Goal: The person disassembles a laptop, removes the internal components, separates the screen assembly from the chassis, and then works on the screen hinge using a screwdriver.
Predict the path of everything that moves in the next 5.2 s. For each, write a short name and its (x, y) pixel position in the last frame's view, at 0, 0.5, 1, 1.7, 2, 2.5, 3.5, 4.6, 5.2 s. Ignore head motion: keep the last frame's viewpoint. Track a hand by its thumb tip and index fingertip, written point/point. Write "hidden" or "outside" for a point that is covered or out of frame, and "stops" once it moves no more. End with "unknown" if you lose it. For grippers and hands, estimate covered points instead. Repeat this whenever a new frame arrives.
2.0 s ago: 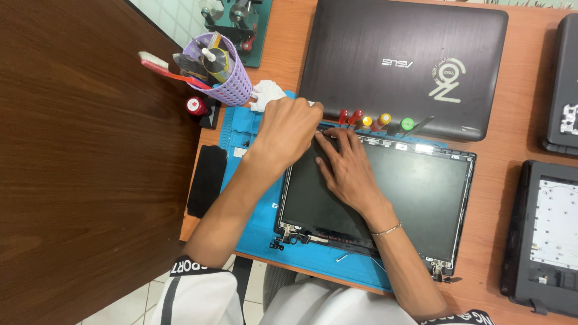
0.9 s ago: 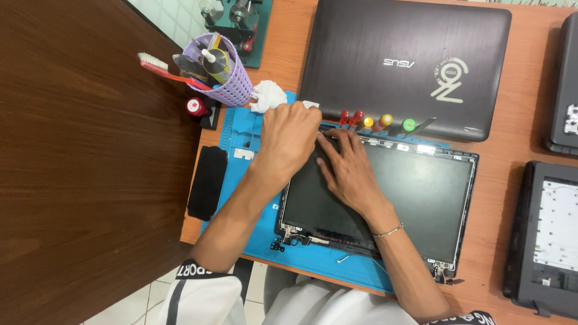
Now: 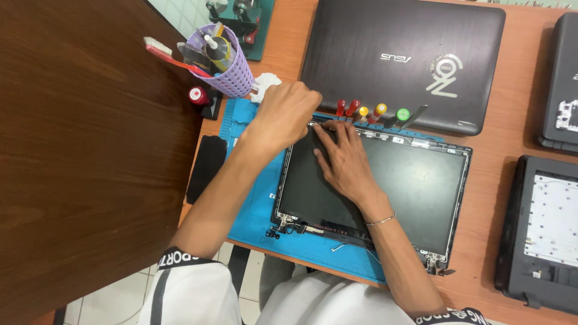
left hand: (301, 113)/(305, 107) (304, 116)/(307, 108) (303, 112)/(301, 110) (301, 116)/(300, 111) (306, 115)/(310, 105) (313, 114)/(312, 108) (302, 117)/(303, 107) (295, 112)/(288, 107) (289, 113)/(296, 104)

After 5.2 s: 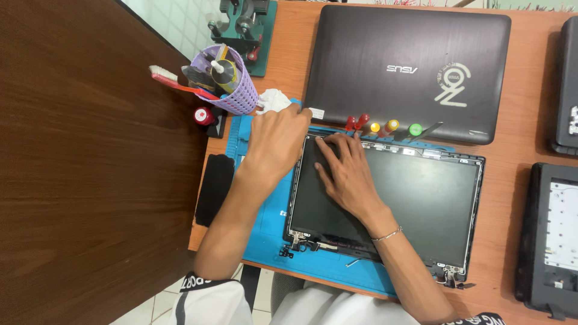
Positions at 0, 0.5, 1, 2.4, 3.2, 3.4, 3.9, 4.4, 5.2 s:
small yellow-green screwdriver: (301, 110) hidden hidden (304, 106) (303, 105) (303, 104) (300, 105) (294, 105) (254, 169)
left hand: (295, 131)/(300, 122) (306, 125)/(304, 123) (304, 123)/(304, 121) (300, 129)/(302, 118) (303, 127)/(300, 120) (301, 131)/(301, 118) (294, 128)/(298, 113) (307, 125)/(293, 123) (254, 170)/(248, 168)
right hand: (318, 167)/(319, 140) (318, 167)/(317, 139) (317, 167)/(318, 139) (317, 168)/(318, 140) (317, 167)/(317, 140) (317, 167)/(317, 139) (318, 167)/(317, 139) (318, 168)/(317, 140) (310, 176)/(307, 148)

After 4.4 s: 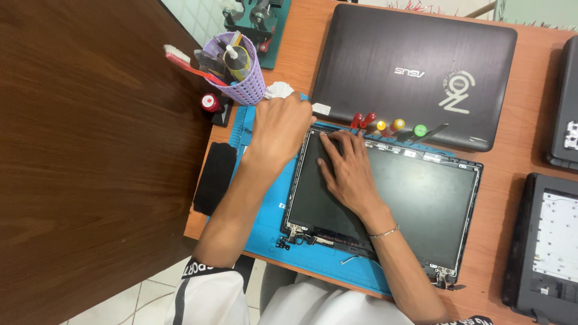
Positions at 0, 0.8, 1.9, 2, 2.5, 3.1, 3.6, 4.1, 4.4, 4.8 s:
small yellow-green screwdriver: (303, 97) (259, 157) (248, 174) (248, 173) (272, 163) (273, 222) hidden hidden hidden hidden
left hand: (314, 118)/(301, 116) (259, 158)/(253, 155) (240, 176)/(243, 171) (242, 173)/(243, 170) (268, 163)/(265, 161) (277, 226)/(270, 222) (282, 240)/(278, 232) (285, 239)/(284, 240) (286, 243)/(288, 236) (285, 238)/(285, 232)
right hand: (320, 162)/(323, 135) (312, 169)/(312, 142) (287, 191)/(283, 165) (291, 189)/(287, 163) (311, 187)/(309, 160) (303, 231)/(298, 191) (304, 241)/(297, 199) stops

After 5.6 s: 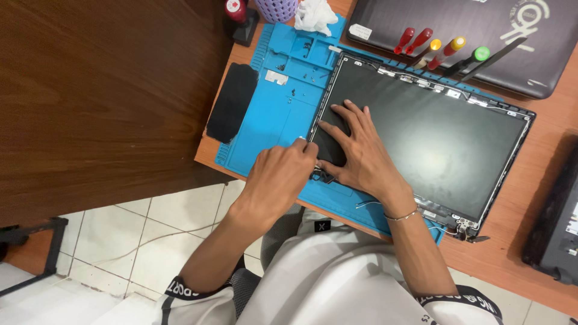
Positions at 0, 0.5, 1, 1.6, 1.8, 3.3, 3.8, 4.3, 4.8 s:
small yellow-green screwdriver: hidden hidden hidden hidden hidden hidden (286, 147) (278, 109) (277, 108)
left hand: (313, 161)/(302, 158) (296, 164)/(300, 152) (299, 165)/(304, 155) (296, 161)/(299, 151) (299, 163)/(297, 154) (294, 163)/(293, 153) (286, 151)/(275, 152) (271, 117)/(271, 108) (272, 116)/(271, 106)
right hand: (319, 166)/(321, 121) (320, 166)/(321, 121) (321, 165)/(321, 121) (319, 166)/(321, 121) (318, 165)/(321, 121) (319, 165)/(320, 121) (324, 158)/(326, 117) (313, 137)/(315, 97) (302, 131)/(304, 97)

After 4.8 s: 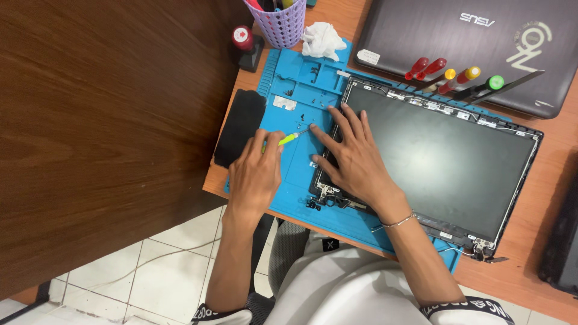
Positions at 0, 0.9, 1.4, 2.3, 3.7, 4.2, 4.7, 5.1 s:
small yellow-green screwdriver: (286, 140) (317, 195) hidden hidden hidden hidden hidden (314, 183)
left hand: (282, 148)/(281, 138) (307, 199)/(301, 200) (314, 201)/(317, 194) (328, 199)/(324, 196) (323, 198)/(318, 193) (314, 200)/(317, 187) (315, 199)/(314, 193) (319, 188)/(302, 191)
right hand: (312, 160)/(313, 126) (339, 197)/(334, 159) (339, 198)/(336, 160) (342, 199)/(338, 160) (342, 193)/(340, 159) stops

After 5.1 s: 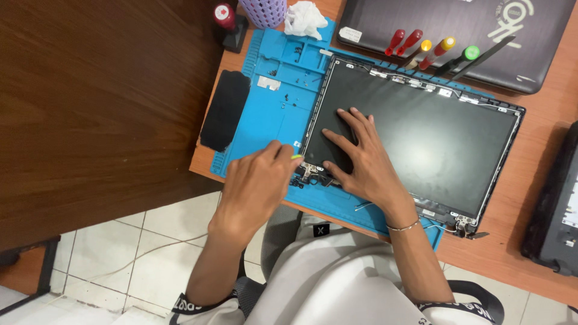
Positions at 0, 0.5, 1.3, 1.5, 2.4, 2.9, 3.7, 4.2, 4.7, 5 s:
small yellow-green screwdriver: (295, 157) (269, 122) (265, 137) (278, 158) hidden hidden hidden hidden hidden hidden
left hand: (300, 161)/(283, 165) (261, 132)/(258, 125) (258, 145)/(253, 142) (270, 160)/(263, 161) (297, 182)/(296, 180) (293, 186)/(294, 181) (293, 191)/(298, 181) (288, 185)/(292, 178) (293, 188)/(295, 176) (288, 187)/(293, 176)
right hand: (324, 166)/(324, 132) (304, 156)/(304, 115) (304, 157)/(302, 118) (313, 168)/(310, 129) (320, 177)/(319, 141) stops

